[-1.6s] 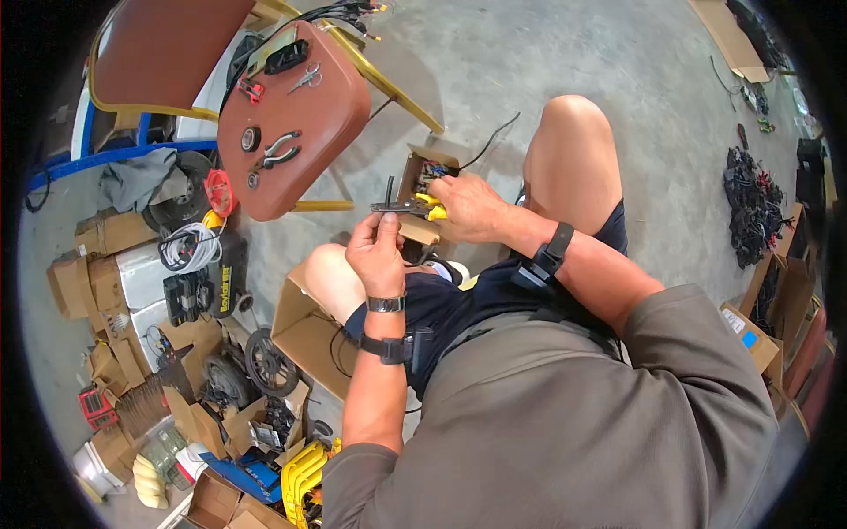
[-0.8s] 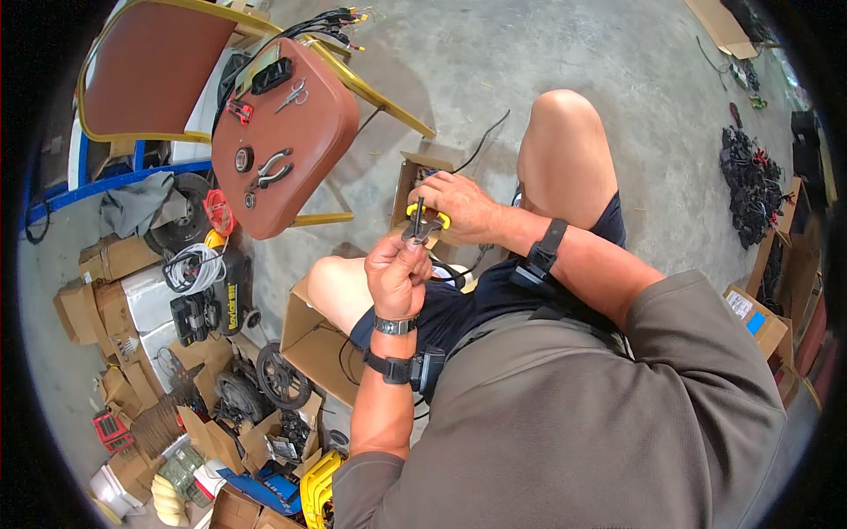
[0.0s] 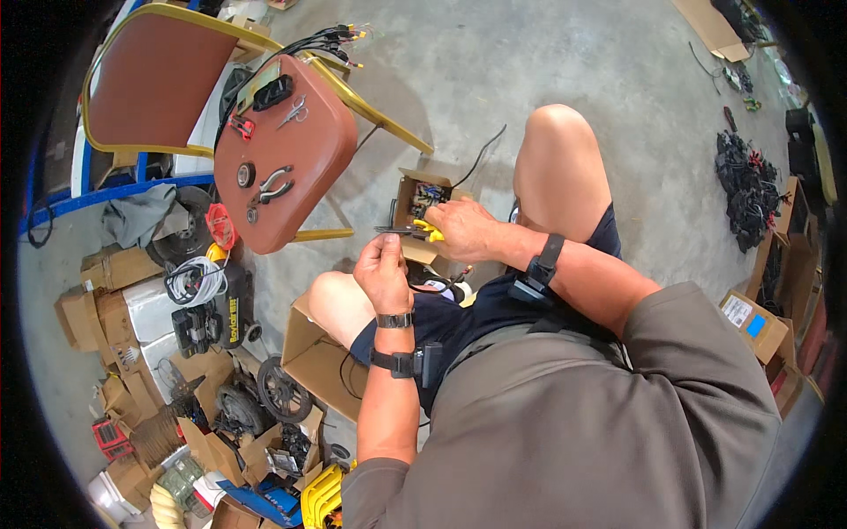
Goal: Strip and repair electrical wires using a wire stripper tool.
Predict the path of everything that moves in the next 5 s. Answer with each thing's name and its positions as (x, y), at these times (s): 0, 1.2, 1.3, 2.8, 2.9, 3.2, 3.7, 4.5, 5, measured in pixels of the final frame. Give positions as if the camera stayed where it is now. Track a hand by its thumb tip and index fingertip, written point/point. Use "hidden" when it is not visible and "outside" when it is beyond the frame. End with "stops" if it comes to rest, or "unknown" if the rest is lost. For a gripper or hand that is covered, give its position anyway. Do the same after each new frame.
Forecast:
black cable: (392, 230) (394, 228) (395, 228) (409, 256) (410, 254) (425, 266) (382, 225) (388, 222) (418, 235)
left hand: (389, 235)/(395, 239) (392, 233)/(396, 243) (394, 235)/(398, 245) (406, 259)/(409, 266) (408, 260)/(411, 267) (418, 269)/(425, 271) (383, 228)/(388, 233) (390, 226)/(393, 229) (413, 240)/(421, 245)
right hand: (436, 243)/(438, 226) (431, 240)/(431, 222) (431, 239)/(430, 221) (427, 241)/(417, 228) (425, 240)/(414, 227) (419, 236)/(408, 222) (427, 245)/(437, 226) (435, 235)/(438, 215) (428, 226)/(418, 214)

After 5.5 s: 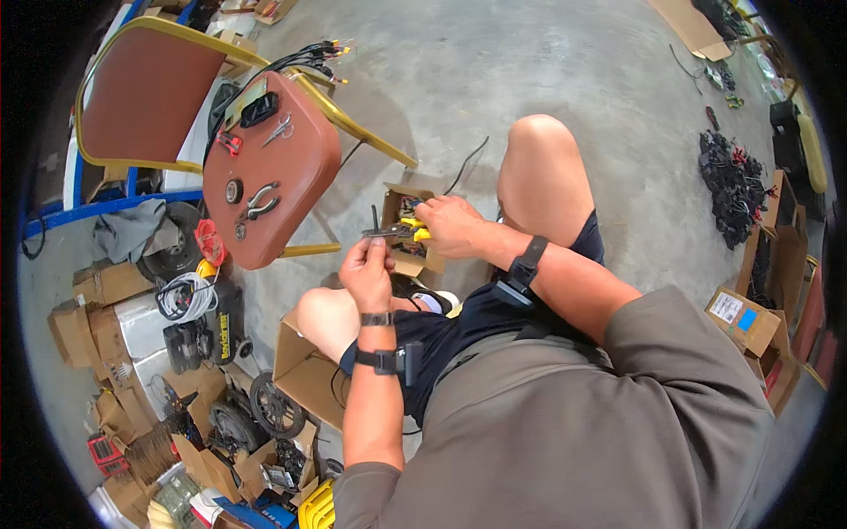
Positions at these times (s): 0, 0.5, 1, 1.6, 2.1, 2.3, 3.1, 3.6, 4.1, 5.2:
yellow-handled wire stripper: (406, 230) (417, 227) (418, 234) (415, 236) (408, 226) (410, 235) (410, 234) (409, 214) (407, 195) (385, 64)
black cable: (377, 231) (389, 233) (400, 245) (397, 244) (382, 233) (380, 236) (394, 244) (360, 241) (347, 238) (385, 159)
left hand: (378, 238)/(383, 241) (391, 239)/(395, 242) (399, 249)/(404, 249) (397, 250)/(399, 262) (384, 240)/(389, 243) (382, 240)/(385, 244) (389, 248)/(396, 253) (358, 247)/(364, 230) (345, 243)/(350, 234) (382, 162)/(389, 163)
right hand: (425, 241)/(424, 222) (439, 234)/(430, 219) (424, 232)/(414, 218) (425, 237)/(415, 226) (426, 233)/(418, 218) (433, 244)/(422, 230) (424, 237)/(409, 217) (416, 233)/(414, 214) (399, 216)/(402, 212) (369, 81)/(378, 89)

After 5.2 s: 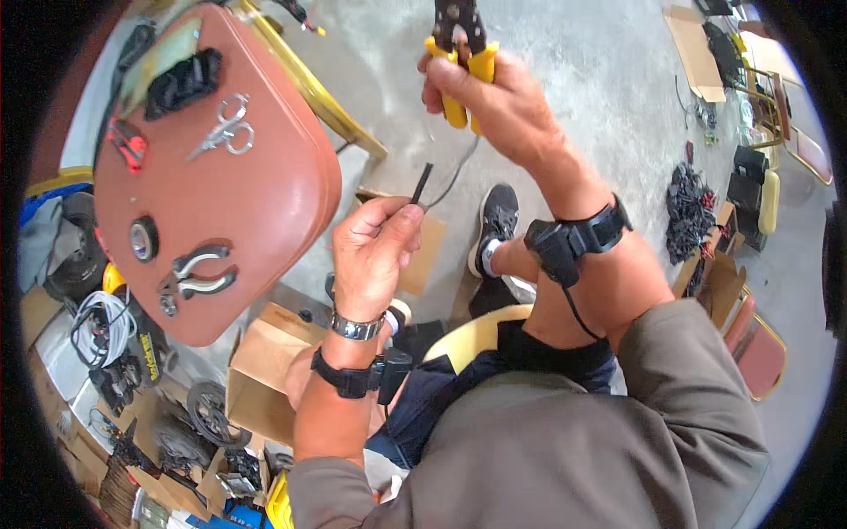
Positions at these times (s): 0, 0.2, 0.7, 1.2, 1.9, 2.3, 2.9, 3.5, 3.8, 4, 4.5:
yellow-handled wire stripper: (461, 46) (457, 45) (429, 99) (407, 114) (413, 157) (401, 210) (384, 205) (379, 218) stops
black cable: (414, 201) (396, 197) (381, 207) (414, 206) (344, 237) (314, 248) (311, 241) (314, 246) (320, 248) (323, 245) (326, 245)
left hand: (413, 210)/(418, 207) (393, 206)/(406, 200) (383, 218)/(394, 205) (397, 213)/(409, 218) (337, 250)/(361, 254) (309, 257)/(326, 241) (317, 251)/(331, 235) (326, 258)/(336, 244) (332, 261)/(340, 246) stops
right hand: (427, 68)/(425, 80) (435, 70)/(438, 89) (399, 161)/(401, 141) (409, 173)/(398, 134) (417, 216)/(408, 194) (426, 244)/(422, 215) (427, 213)/(399, 170) (426, 209)/(389, 168) (427, 214)/(392, 173) (426, 215)/(391, 173) (432, 217)/(399, 180)

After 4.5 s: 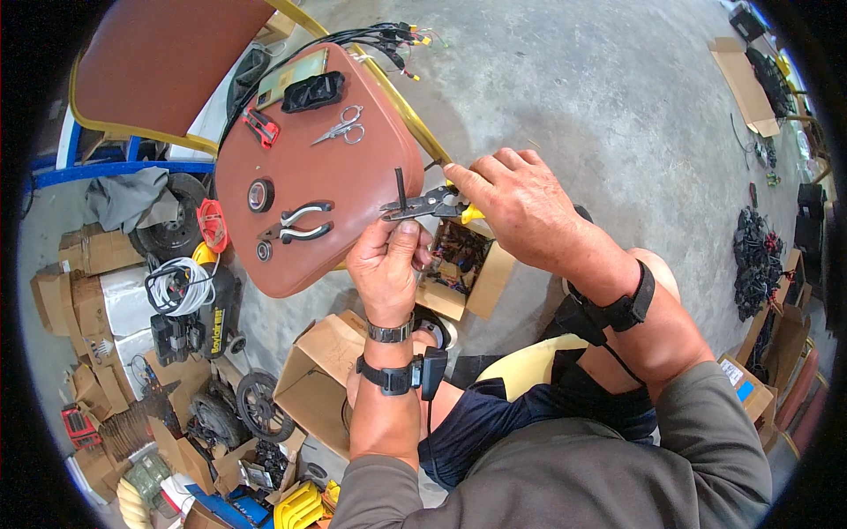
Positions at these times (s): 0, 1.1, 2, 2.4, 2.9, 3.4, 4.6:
black cable: (404, 213) (410, 227) (400, 206) (407, 209) (441, 222) (403, 205) (427, 213)
left hand: (410, 222)/(416, 219) (405, 241)/(416, 233) (402, 209)/(404, 209) (406, 214)/(412, 221) (433, 235)/(445, 233) (406, 209)/(412, 208) (424, 224)/(435, 221)
right hand: (486, 204)/(461, 171) (478, 199)/(461, 186) (473, 236)/(484, 208) (480, 240)/(488, 207) (482, 204)/(464, 185) (479, 225)/(487, 192) (485, 201)/(476, 181)

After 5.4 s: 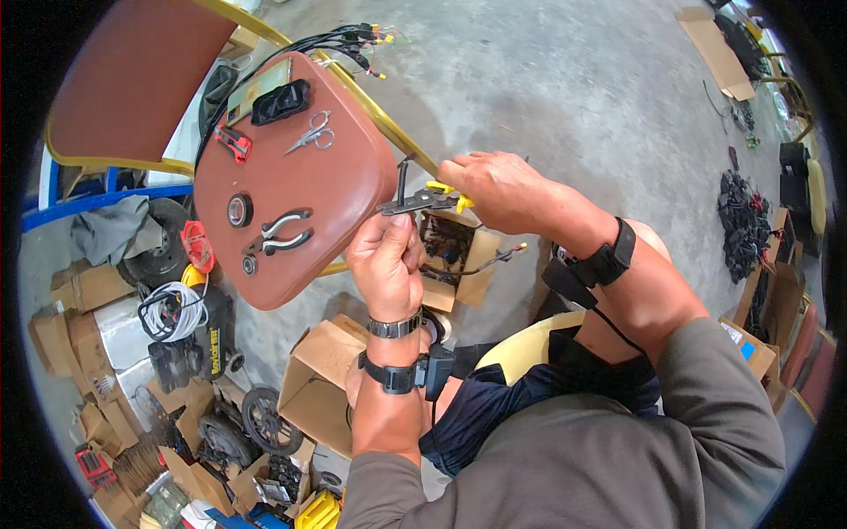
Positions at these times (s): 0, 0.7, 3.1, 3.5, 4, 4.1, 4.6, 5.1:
yellow-handled wire stripper: (438, 197) (421, 208) (438, 200) (438, 205) (439, 193) (434, 193) (448, 200) (437, 196)
black cable: (400, 208) (379, 199) (403, 214) (396, 206) (407, 208) (390, 203) (407, 207) (407, 210)
left hand: (398, 215)/(405, 222) (380, 205)/(383, 204) (403, 219)/(409, 220) (395, 212)/(402, 218) (401, 218)/(417, 221) (392, 211)/(403, 213) (403, 216)/(408, 224) (404, 217)/(413, 217)
right hand: (469, 201)/(458, 185) (453, 234)/(467, 210) (462, 200)/(450, 181) (466, 219)/(474, 200) (459, 193)/(447, 177) (456, 201)/(453, 182) (469, 208)/(465, 188) (454, 197)/(446, 179)

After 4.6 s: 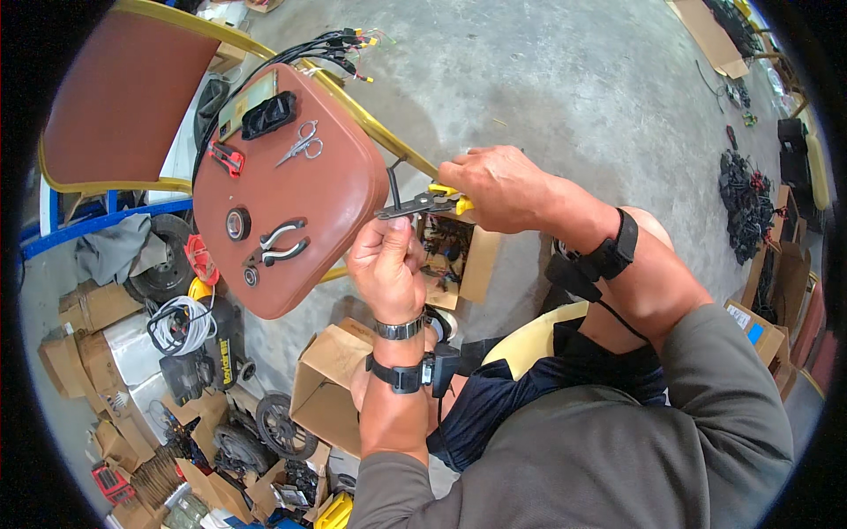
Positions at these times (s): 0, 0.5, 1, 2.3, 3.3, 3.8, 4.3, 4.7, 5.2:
yellow-handled wire stripper: (438, 201) (428, 197) (429, 205) (412, 175) (325, 168) (298, 203) stops
black cable: (398, 210) (398, 214) (389, 209) (356, 221) (431, 189) (419, 212) (410, 229) (446, 189) (422, 204)
left hand: (395, 219)/(401, 227) (395, 221)/(405, 220) (388, 218)/(395, 225) (357, 226)/(360, 215) (432, 204)/(444, 194) (400, 230)/(411, 219) (390, 198)/(409, 212) (439, 195)/(450, 192) (419, 210)/(424, 191)
right hand: (462, 206)/(457, 187) (447, 197)/(437, 179) (454, 215)/(456, 194) (431, 199)/(417, 171) (374, 151)/(343, 125) (356, 185)/(326, 174) (458, 76)/(454, 77) (623, 61)/(586, 59) (432, 164)/(425, 171)

